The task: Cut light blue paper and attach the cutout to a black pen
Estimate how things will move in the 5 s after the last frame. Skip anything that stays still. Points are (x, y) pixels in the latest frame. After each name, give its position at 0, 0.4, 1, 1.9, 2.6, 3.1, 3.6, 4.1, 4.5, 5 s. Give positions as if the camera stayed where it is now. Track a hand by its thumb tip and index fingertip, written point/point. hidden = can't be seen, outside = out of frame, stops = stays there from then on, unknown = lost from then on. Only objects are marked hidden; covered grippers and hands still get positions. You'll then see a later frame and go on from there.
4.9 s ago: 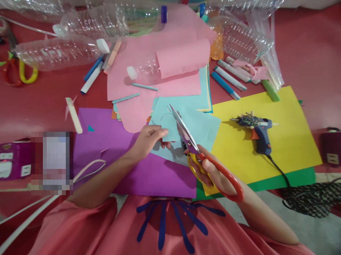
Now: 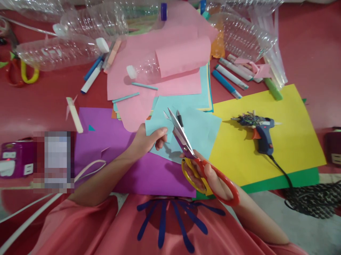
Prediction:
scissors with red and yellow handles: (195, 159) (195, 159) (196, 158) (199, 157) (191, 102) stops
rounded light blue paper cutout: (159, 128) (157, 126) (155, 119) (150, 115) (154, 94) stops
rounded light blue paper cutout: hidden hidden hidden (166, 131) (166, 131) (166, 131) (175, 132) (175, 133) (169, 126) (165, 123)
left hand: (167, 131)/(163, 142) (164, 128)/(160, 138) (161, 124)/(157, 137) (157, 118)/(153, 134) (168, 136)/(167, 123) (166, 136)/(166, 125) (178, 133)/(176, 128) (183, 138)/(179, 140) (173, 130)/(178, 132) (168, 127)/(174, 125)
right hand: (203, 163)/(179, 162) (204, 165)/(182, 163) (203, 167)/(184, 165) (199, 163)/(184, 160) (194, 112)/(191, 99) (179, 124)/(174, 124) (182, 127)/(180, 134) (182, 127)/(181, 133) (196, 115)/(189, 106) (200, 118)/(193, 99)

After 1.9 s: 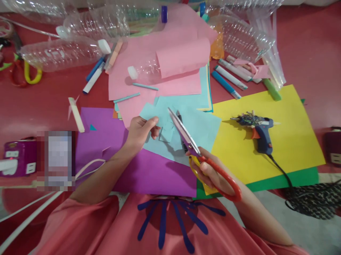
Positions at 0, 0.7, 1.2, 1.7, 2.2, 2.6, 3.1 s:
scissors with red and yellow handles: (199, 155) (191, 102) stops
rounded light blue paper cutout: (151, 115) (155, 94) stops
rounded light blue paper cutout: (166, 132) (166, 132) (166, 130) (175, 130) (175, 132) (170, 125) (165, 122)
left hand: (157, 118)/(154, 133) (169, 136)/(167, 122) (166, 136)/(167, 125) (178, 132)/(177, 127) (183, 137)/(179, 139) (173, 129)/(178, 132) (168, 127)/(175, 125)
right hand: (199, 162)/(185, 159) (194, 112)/(191, 99) (179, 124)/(174, 123) (182, 127)/(180, 133) (182, 126)/(181, 133) (196, 115)/(189, 106) (200, 118)/(193, 99)

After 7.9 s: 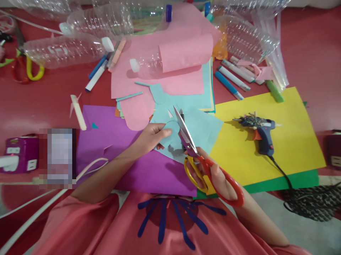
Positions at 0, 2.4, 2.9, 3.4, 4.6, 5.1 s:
scissors with red and yellow handles: (198, 157) hidden hidden (200, 155) (191, 81) (191, 81)
rounded light blue paper cutout: (157, 94) (157, 94) (157, 94) (157, 94) (157, 94) (139, 104)
rounded light blue paper cutout: (170, 131) (159, 122) (159, 118) (159, 117) (171, 123) (187, 117)
left hand: (173, 133)/(160, 138) (168, 130)/(165, 139) (166, 127)/(164, 139) (165, 125)/(162, 136) (177, 136)/(171, 144) (142, 108)/(137, 104)

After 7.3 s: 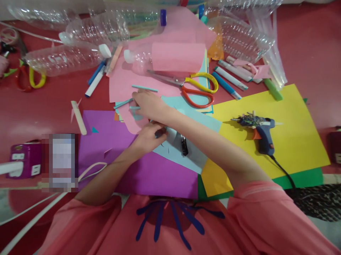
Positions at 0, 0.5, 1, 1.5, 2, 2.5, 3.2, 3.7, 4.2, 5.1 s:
rounded light blue paper cutout: (135, 110) (192, 109) (183, 125) (177, 132) (175, 134) (175, 135) (188, 126) (192, 127) (191, 127) (178, 141)
rounded light blue paper cutout: (172, 135) (171, 131) (169, 126) (172, 113) (172, 113) (171, 116) (168, 135) (168, 133) (168, 132) (177, 119)
left hand: (165, 134)/(168, 133) (167, 130)/(172, 121) (165, 127)/(168, 117) (168, 132)/(173, 121) (171, 132)/(174, 124) (175, 136)/(177, 124) (171, 131)/(171, 121) (175, 138)/(175, 123) (174, 138)/(176, 122) (175, 138)/(174, 133)
right hand: (139, 109)/(134, 105) (184, 108)/(189, 112) (183, 121)/(186, 122) (174, 131)/(179, 124) (170, 135)/(183, 135) (171, 130)/(185, 135) (170, 135)/(183, 140) (173, 129)/(182, 142) (175, 129)/(184, 141) (174, 134)/(183, 138)

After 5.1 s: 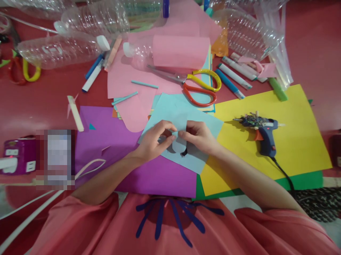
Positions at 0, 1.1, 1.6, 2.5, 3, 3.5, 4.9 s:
rounded light blue paper cutout: (178, 117) (171, 112) stops
blue hot glue gun: (264, 129) (264, 129) (264, 129) (274, 125) (228, 139) (203, 144) (216, 140)
left hand: (175, 137)/(174, 132) (170, 132)/(172, 124) (169, 132)/(173, 122) stops
right hand: (174, 133)/(183, 137) (172, 130)/(183, 139) (175, 130)/(181, 138) (265, 133)/(269, 128) (209, 144)/(210, 147) (191, 150)/(198, 153) (203, 145)/(207, 149)

